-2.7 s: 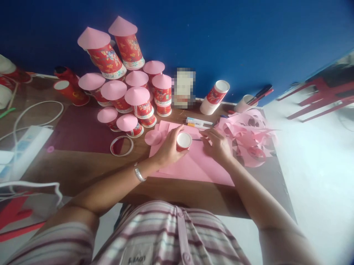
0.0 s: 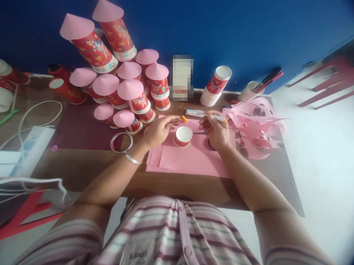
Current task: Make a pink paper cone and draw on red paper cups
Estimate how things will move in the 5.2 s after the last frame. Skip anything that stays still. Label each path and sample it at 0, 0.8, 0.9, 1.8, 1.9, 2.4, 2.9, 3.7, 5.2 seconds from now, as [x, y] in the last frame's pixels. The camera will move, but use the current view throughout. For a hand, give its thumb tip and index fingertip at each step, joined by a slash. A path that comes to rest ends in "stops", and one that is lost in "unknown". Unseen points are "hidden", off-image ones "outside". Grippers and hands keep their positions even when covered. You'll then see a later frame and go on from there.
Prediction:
red patterned paper cup: [183, 137] [186, 124] [185, 124] [182, 126] [182, 126] [181, 126] [180, 124] stops
white marker with orange end: [213, 117] [203, 121] [202, 120] [202, 125] [200, 121] [198, 128] [204, 126] [208, 134] [191, 138]
left hand: [176, 125]/[182, 118] [182, 122]/[189, 121] [182, 122]/[191, 122] [189, 140]/[185, 124] [188, 140]/[185, 124] [190, 141]/[191, 128] [186, 139]/[187, 125] [184, 136]/[186, 121] [184, 135]/[187, 124]
right hand: [210, 115]/[208, 115] [194, 130]/[199, 117] [190, 132]/[198, 116] [204, 127]/[199, 122] [206, 127]/[200, 119] [200, 132]/[194, 128] [202, 129]/[199, 129] [194, 134]/[195, 134] [185, 141]/[182, 134]

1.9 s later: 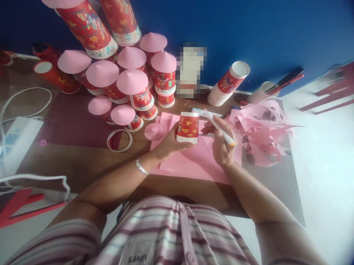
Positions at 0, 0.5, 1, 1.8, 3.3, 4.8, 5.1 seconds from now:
white marker with orange end: [221, 129] [219, 140] [229, 141] [226, 148] [204, 150] [220, 152] [220, 152]
left hand: [196, 144]/[191, 124] [199, 146]/[198, 131] [193, 143]/[193, 126] [191, 140]/[193, 121] [191, 138]/[193, 125] [193, 143]/[192, 125] [193, 142]/[192, 124]
right hand: [218, 132]/[211, 121] [211, 137]/[204, 132] [215, 134]/[210, 133] [202, 138]/[204, 138] [192, 144]/[189, 138] [203, 143]/[206, 145] [203, 143]/[205, 146]

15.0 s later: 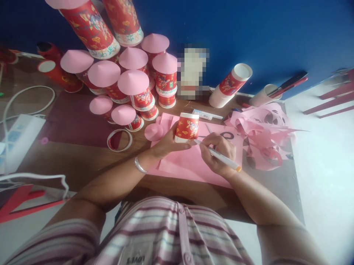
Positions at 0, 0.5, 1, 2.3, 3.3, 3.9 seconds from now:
white marker with orange end: [219, 155] [220, 155] [220, 155] [226, 158] [203, 151] [202, 150]
right hand: [202, 143]/[205, 147] [202, 143]/[204, 147] [202, 143]/[205, 148] [205, 145]/[206, 147] [199, 143]/[193, 145] [197, 143]/[190, 144]

